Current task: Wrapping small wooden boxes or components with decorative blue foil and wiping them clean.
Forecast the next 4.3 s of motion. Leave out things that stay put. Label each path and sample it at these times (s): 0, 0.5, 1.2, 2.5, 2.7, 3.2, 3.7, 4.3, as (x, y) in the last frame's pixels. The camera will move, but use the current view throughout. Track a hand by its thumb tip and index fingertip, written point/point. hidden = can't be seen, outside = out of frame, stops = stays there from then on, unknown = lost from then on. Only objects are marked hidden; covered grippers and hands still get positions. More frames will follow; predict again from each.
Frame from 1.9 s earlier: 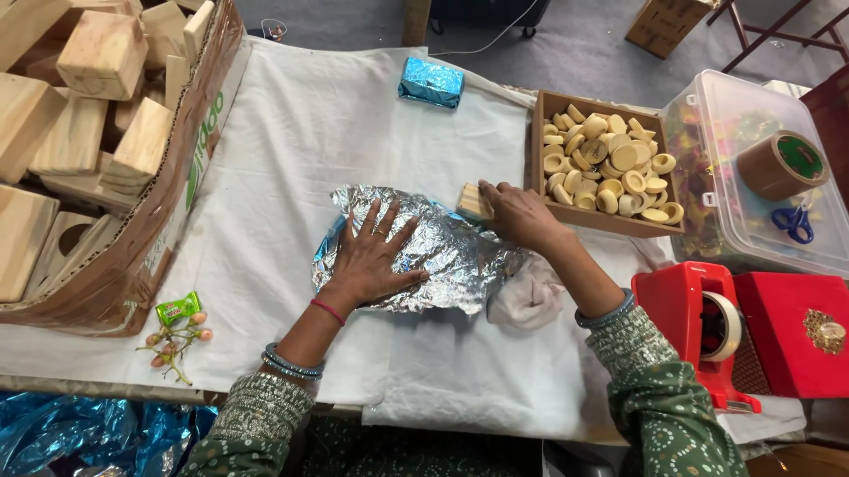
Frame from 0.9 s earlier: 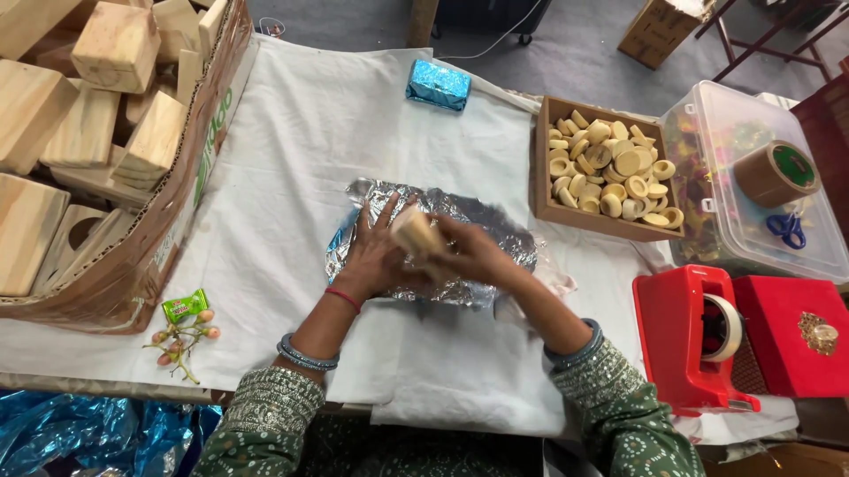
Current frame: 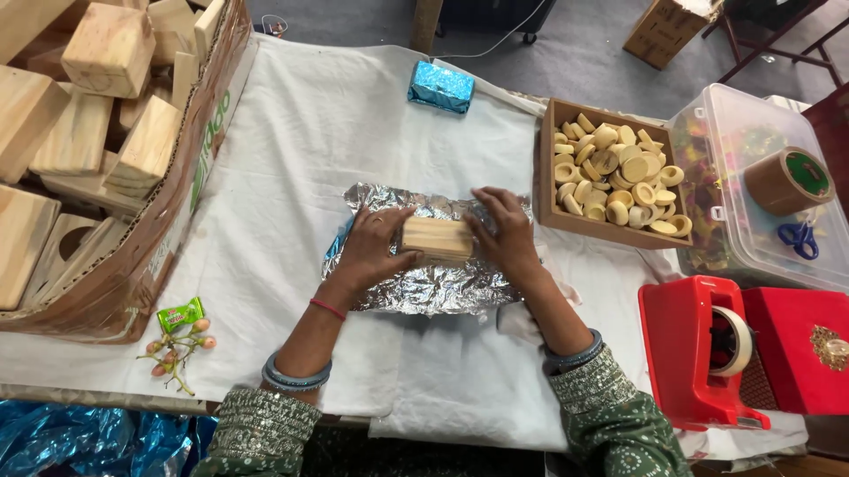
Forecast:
blue and silver foil sheet: (431, 262) (434, 258) (432, 264) (430, 270) (430, 270) (424, 274) (429, 261) (421, 238)
left hand: (419, 258)/(412, 208) (426, 241)/(416, 199) (380, 216)/(383, 209) (419, 275)/(422, 203) (420, 277)/(418, 200) (423, 269)/(417, 220) (425, 242)/(418, 216) (372, 228)/(366, 221)
right hand: (466, 215)/(474, 187) (486, 215)/(488, 206) (500, 224)/(499, 211) (438, 269)/(449, 220) (442, 274)/(448, 230) (436, 305)/(439, 274) (457, 276)/(456, 265) (458, 235)/(458, 228)

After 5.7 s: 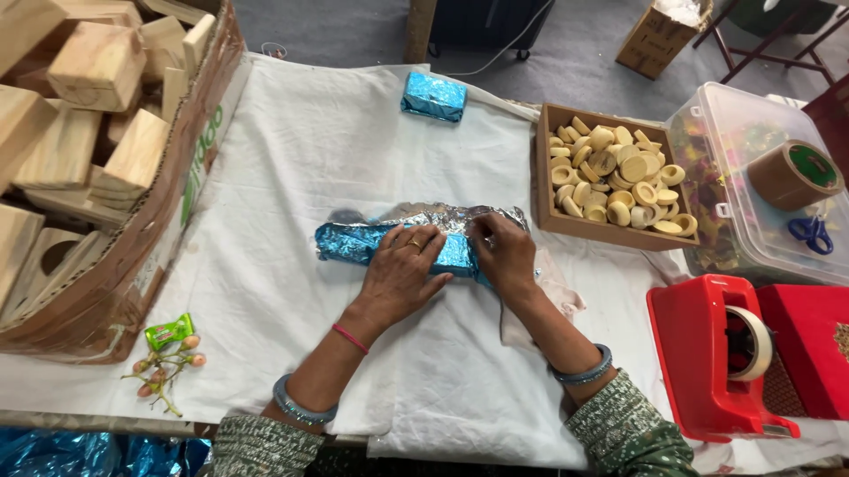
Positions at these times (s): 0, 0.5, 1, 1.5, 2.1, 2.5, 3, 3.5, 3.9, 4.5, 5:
left hand: (449, 278)/(443, 233) (445, 275)/(444, 239) (443, 272)/(439, 246) (442, 276)/(441, 220) (439, 275)/(431, 254) (437, 274)/(426, 257) (377, 236)/(363, 234) (356, 241)/(356, 193) (287, 210)/(294, 207) (388, 262)/(383, 256) (425, 265)/(426, 233)
right hand: (472, 228)/(475, 223) (443, 221)/(442, 200) (451, 241)/(445, 234) (447, 253)/(442, 247) (503, 263)/(496, 251) (526, 271)/(523, 259) (437, 275)/(428, 240) (432, 279)/(423, 244) (433, 278)/(423, 244) stops

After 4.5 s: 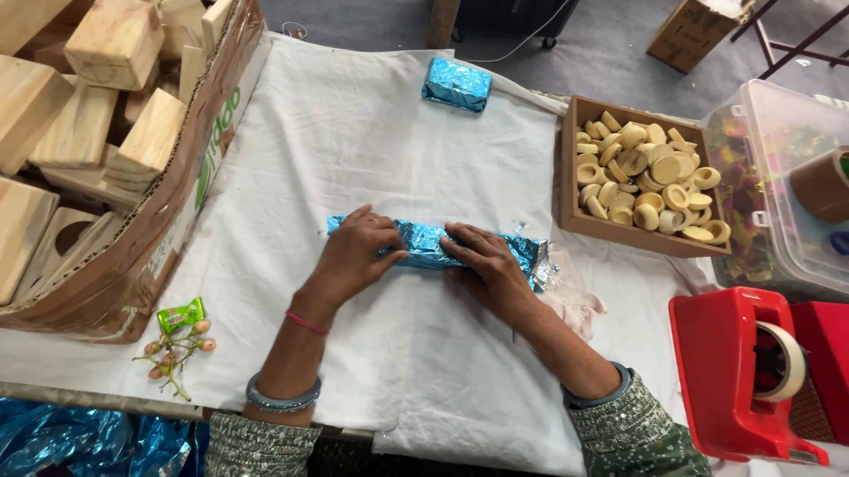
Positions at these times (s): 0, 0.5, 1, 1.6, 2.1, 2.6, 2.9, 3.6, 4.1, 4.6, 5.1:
left hand: (405, 257)/(400, 250) (443, 262)/(446, 229) (439, 267)/(438, 252) (440, 264)/(434, 255) (438, 262)/(431, 256) (423, 262)/(420, 254) (368, 227)/(366, 226) (338, 216)/(351, 204) (348, 247)/(339, 238) (308, 227)/(314, 223) (340, 237)/(332, 242)
right hand: (451, 273)/(443, 240) (456, 271)/(442, 240) (457, 263)/(460, 235) (452, 269)/(461, 242) (455, 266)/(464, 259) (451, 273)/(441, 238) (459, 256)/(451, 224) stops

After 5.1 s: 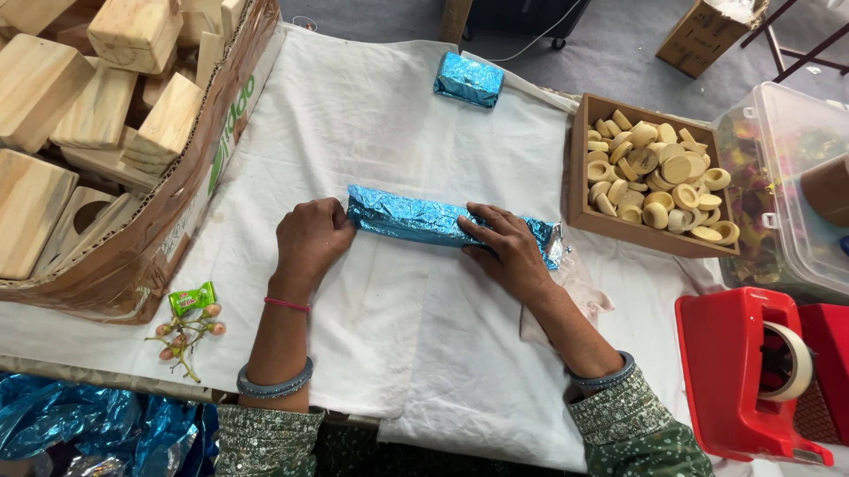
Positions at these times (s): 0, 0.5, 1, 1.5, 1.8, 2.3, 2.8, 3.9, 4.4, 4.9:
blue and silver foil sheet: (451, 225) (450, 223) (455, 223) (448, 224) (449, 224) (442, 219) (438, 217) (430, 221) (435, 219) (443, 215)
piece of clear tape: hidden hidden hidden hidden hidden hidden hidden (816, 420) (788, 450) (644, 355)
left hand: (350, 225)/(342, 229) (326, 211)/(323, 208) (444, 241)/(452, 214) (440, 240)/(446, 217) (442, 234)/(447, 221) (433, 231)/(452, 222) (435, 235)/(443, 223) (425, 236)/(434, 226) (431, 234)/(440, 225) (441, 225)/(449, 217)
right hand: (467, 250)/(460, 218) (467, 250)/(458, 218) (473, 248)/(465, 216) (496, 246)/(491, 209) (493, 255)/(489, 215) (508, 284)/(501, 251) (842, 417)/(837, 411) (842, 446)/(828, 433) (802, 457)/(821, 465) (658, 361)/(673, 349)

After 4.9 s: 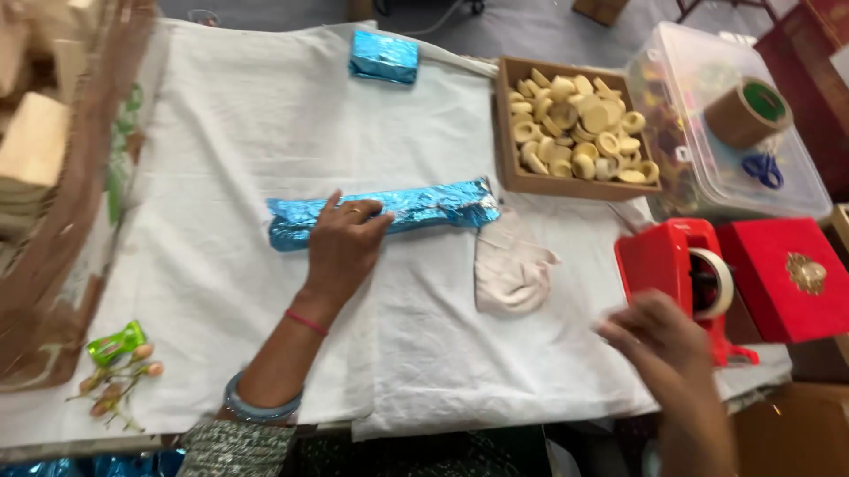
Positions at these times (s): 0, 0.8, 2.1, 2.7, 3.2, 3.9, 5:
blue and silver foil sheet: (385, 213) (398, 220) (397, 217) (396, 217) (397, 216) (397, 215) (411, 214)
piece of clear tape: (596, 329) (415, 223) hidden hidden hidden hidden hidden
left hand: (384, 224)/(392, 214) (400, 233)/(403, 230) (394, 232)/(403, 223) (391, 234)/(404, 222) (320, 262)/(287, 170) (335, 251)/(295, 172) (329, 202)/(320, 193)
right hand: (609, 332)/(621, 319) (421, 216)/(432, 212) (504, 211)/(500, 202) (481, 209)/(471, 199) (361, 240)/(350, 217) (368, 238)/(361, 224) (370, 230)/(372, 225)

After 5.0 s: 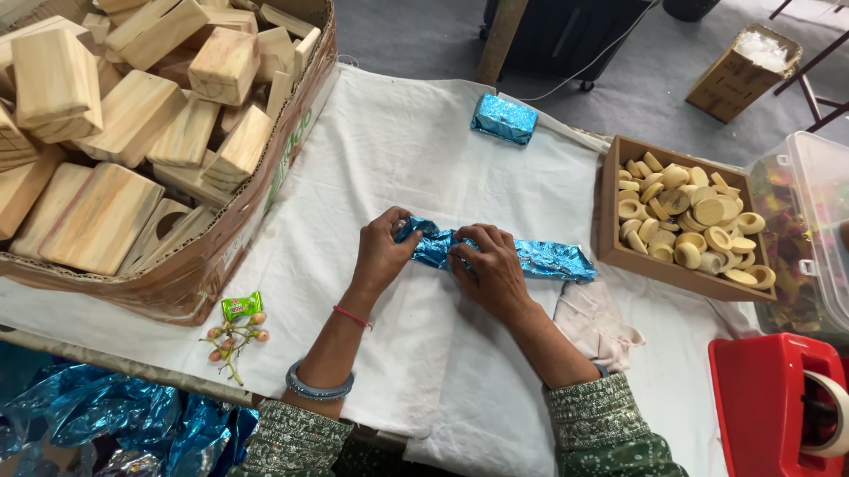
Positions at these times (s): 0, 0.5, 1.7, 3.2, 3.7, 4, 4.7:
blue and silver foil sheet: (491, 252) (494, 254) (491, 251) (520, 254) (527, 253) (529, 255) (538, 257)
left hand: (420, 230)/(414, 222) (423, 231)/(420, 220) (418, 224)/(414, 220) (473, 229)/(470, 205) (492, 267)/(476, 209) (493, 267)/(481, 211) (504, 275)/(495, 223)
right hand: (452, 260)/(454, 256) (450, 261)/(452, 255) (450, 259)/(453, 254) (496, 245)/(481, 212) (508, 245)/(489, 228) (505, 235)/(488, 232) (499, 245)/(504, 238)

